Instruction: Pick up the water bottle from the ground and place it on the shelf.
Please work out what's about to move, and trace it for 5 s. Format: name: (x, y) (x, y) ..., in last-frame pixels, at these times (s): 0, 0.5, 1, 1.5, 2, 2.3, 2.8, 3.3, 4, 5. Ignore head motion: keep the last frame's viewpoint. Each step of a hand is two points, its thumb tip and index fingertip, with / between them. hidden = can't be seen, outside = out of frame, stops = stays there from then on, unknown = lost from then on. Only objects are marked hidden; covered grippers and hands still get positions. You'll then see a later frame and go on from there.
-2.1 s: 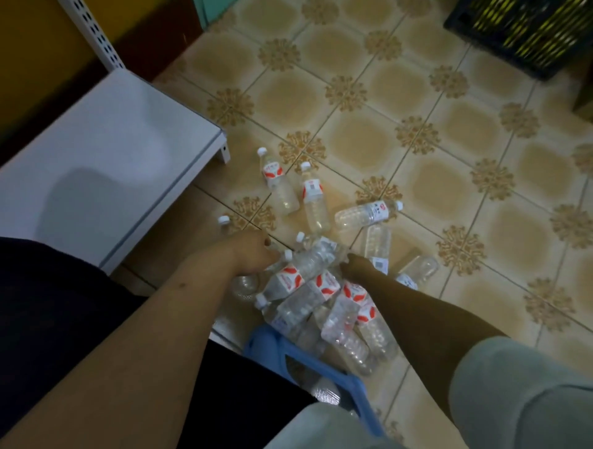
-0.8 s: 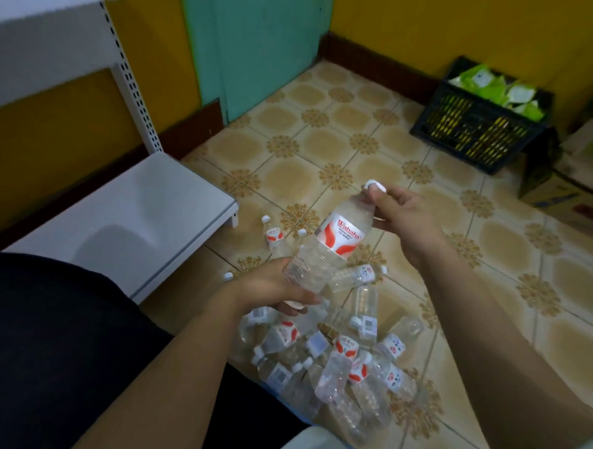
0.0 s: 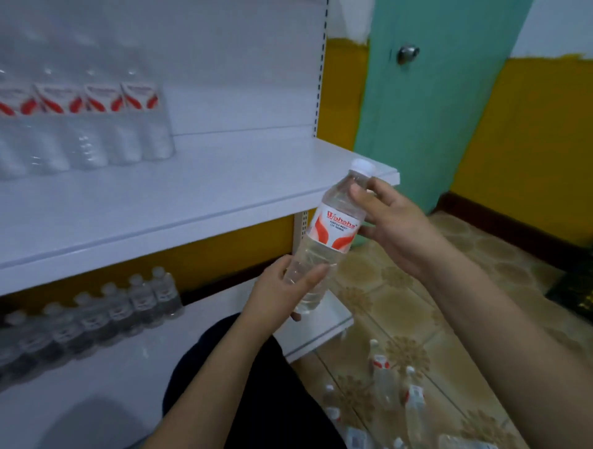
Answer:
red-label water bottle: (330, 236) outside outside outside outside outside stops
red-label water bottle: outside outside outside outside outside outside outside outside outside (365, 399)
left hand: (325, 263)/(316, 262) (36, 142)/(49, 157) outside outside outside outside (115, 118)/(95, 82) (381, 299)/(379, 284) (381, 393)/(377, 392) (356, 351)/(345, 372)
right hand: (349, 191)/(340, 185) outside outside outside outside outside outside (426, 218)/(421, 213) outside (371, 424)/(380, 406)

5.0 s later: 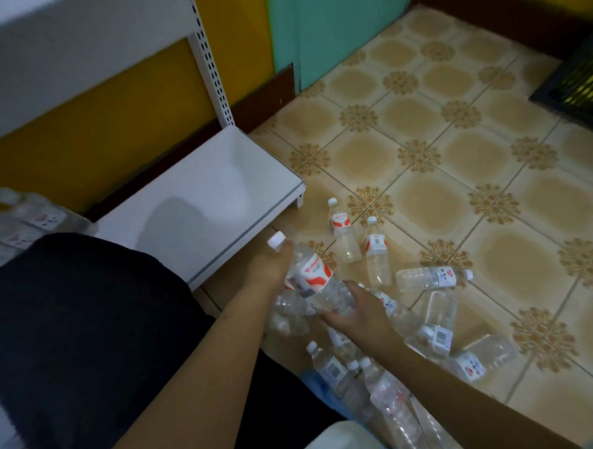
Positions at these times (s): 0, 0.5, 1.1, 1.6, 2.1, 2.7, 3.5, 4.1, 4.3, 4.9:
red-label water bottle: (316, 277) (248, 250) hidden hidden hidden hidden hidden hidden hidden hidden
left hand: (292, 238)/(286, 261) (182, 203)/(211, 213) unknown
right hand: (315, 312)/(328, 285) (278, 270)/(279, 251) unknown

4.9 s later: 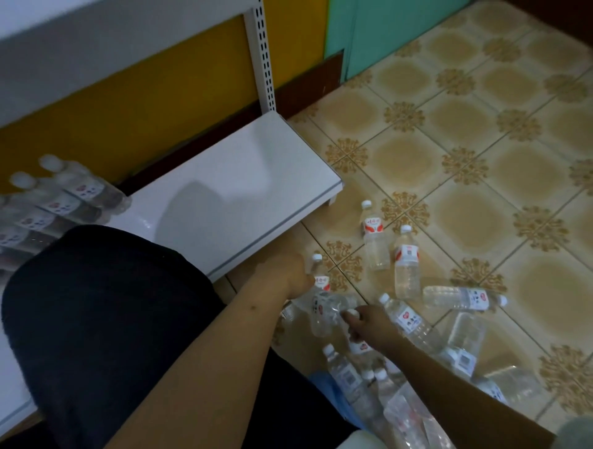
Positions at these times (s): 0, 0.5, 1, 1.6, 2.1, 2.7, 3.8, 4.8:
small white-label water bottle: (322, 304) (338, 266) (155, 157) outside outside outside outside outside
left hand: (313, 274)/(301, 266) (320, 296)/(310, 232) (146, 206)/(91, 127) outside outside outside outside (264, 157)/(241, 141)
right hand: (343, 313)/(350, 331) (373, 252)/(407, 284) (172, 121)/(218, 141) outside outside outside outside (320, 238)/(329, 203)

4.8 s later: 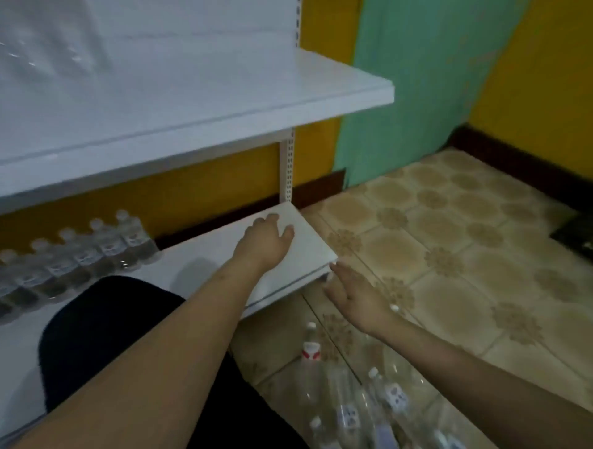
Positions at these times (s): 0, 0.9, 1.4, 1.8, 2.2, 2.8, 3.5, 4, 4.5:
red-label water bottle: hidden outside outside (349, 378) (331, 315) (208, 181) outside outside outside
left hand: (291, 223)/(275, 213) (343, 361)/(342, 351) (346, 359)/(344, 354) (357, 339)/(344, 340) (309, 273)/(303, 274) (155, 64)/(160, 72) outside outside outside
right hand: (321, 281)/(330, 262) (407, 431)/outside (367, 432)/(383, 407) (320, 367)/(337, 337) (346, 347)/(348, 321) (262, 245)/(269, 205) outside outside outside

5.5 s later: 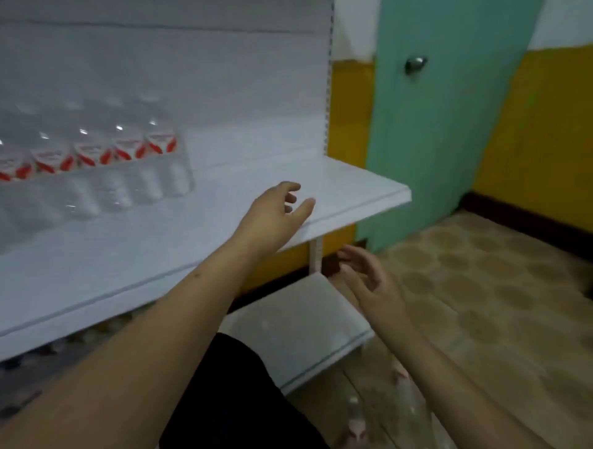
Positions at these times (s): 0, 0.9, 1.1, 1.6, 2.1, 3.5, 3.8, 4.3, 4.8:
small white-label water bottle: hidden outside outside outside (438, 371) (27, 427) outside outside outside
left hand: (314, 196)/(302, 184) outside outside outside (452, 424)/(424, 388) outside (22, 438)/(28, 436) (18, 431)/(8, 423) (38, 428)/(20, 427)
right hand: (341, 265)/(340, 248) outside outside outside (450, 332)/(430, 336) outside/(20, 409) outside outside outside

